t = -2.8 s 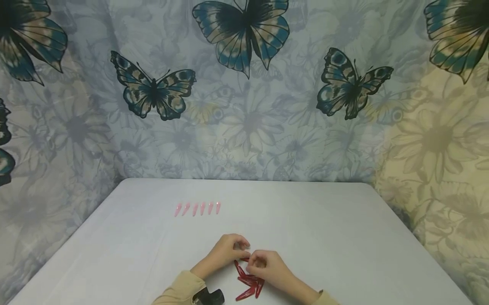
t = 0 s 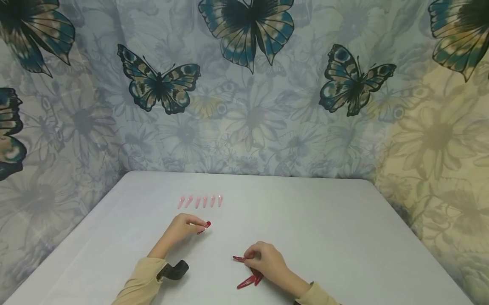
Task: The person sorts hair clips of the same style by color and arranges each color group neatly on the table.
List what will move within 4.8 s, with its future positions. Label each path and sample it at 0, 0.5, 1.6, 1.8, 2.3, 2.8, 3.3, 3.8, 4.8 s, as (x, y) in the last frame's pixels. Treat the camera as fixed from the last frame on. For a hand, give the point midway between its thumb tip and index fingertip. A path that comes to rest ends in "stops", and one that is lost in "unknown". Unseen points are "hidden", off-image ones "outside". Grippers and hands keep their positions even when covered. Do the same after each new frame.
red snap hair clip: (205, 226) (185, 221) (175, 220) stops
red snap hair clip: (241, 259) (240, 260) (241, 260) (240, 261) (240, 259) (238, 259) (244, 249) (241, 242) (226, 234)
left hand: (212, 228) (192, 220) (181, 221) stops
right hand: (251, 261) (251, 262) (251, 261) (251, 262) (252, 258) (248, 254) (248, 243) (244, 238) (230, 230)

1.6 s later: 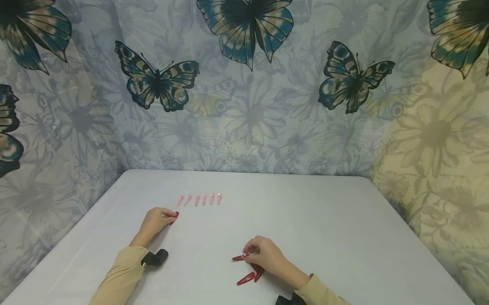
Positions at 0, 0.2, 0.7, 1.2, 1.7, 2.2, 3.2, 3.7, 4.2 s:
red snap hair clip: (241, 258) (240, 258) (240, 256) (238, 256) (244, 246) (241, 239) (225, 231) (207, 225) (190, 219)
right hand: (251, 258) (251, 259) (251, 255) (248, 251) (248, 240) (244, 235) (229, 227) (212, 222) (197, 216)

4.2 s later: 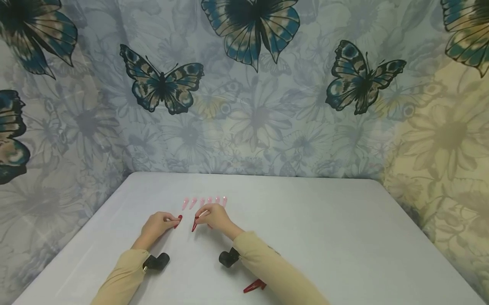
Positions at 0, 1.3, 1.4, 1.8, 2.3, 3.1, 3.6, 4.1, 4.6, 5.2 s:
right hand: (202, 220) (192, 221) (191, 221) (191, 222) (191, 222) (204, 208) (239, 215) (267, 244) (264, 266) (264, 273)

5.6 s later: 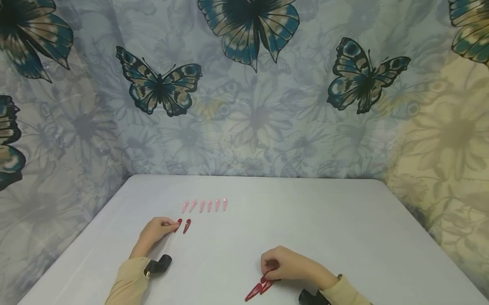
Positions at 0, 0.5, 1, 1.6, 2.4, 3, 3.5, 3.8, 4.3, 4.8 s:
red snap hair clip: (264, 278) (267, 272) (264, 263) (265, 257) (246, 234) (218, 225) (202, 222) (198, 224) stops
right hand: (271, 278) (270, 269) (268, 264) (269, 254) (250, 231) (223, 224) (208, 220) (203, 222) stops

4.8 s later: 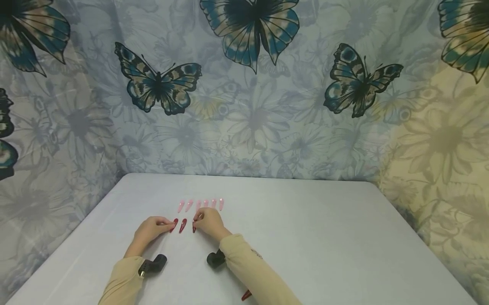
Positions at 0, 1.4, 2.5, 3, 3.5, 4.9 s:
red snap hair clip: (247, 295) (247, 295) (247, 295) (251, 291) (252, 292) (255, 266)
right hand: (201, 223) (221, 216) (259, 275) (261, 289) (261, 290) (263, 261)

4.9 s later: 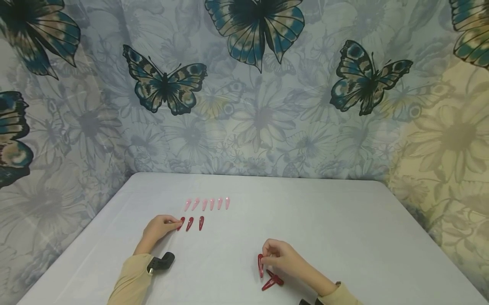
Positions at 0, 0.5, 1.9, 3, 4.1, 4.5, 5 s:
red snap hair clip: (261, 265) (260, 249) (216, 222) (210, 222) stops
right hand: (269, 260) (265, 245) (223, 219) (217, 221) (218, 222) stops

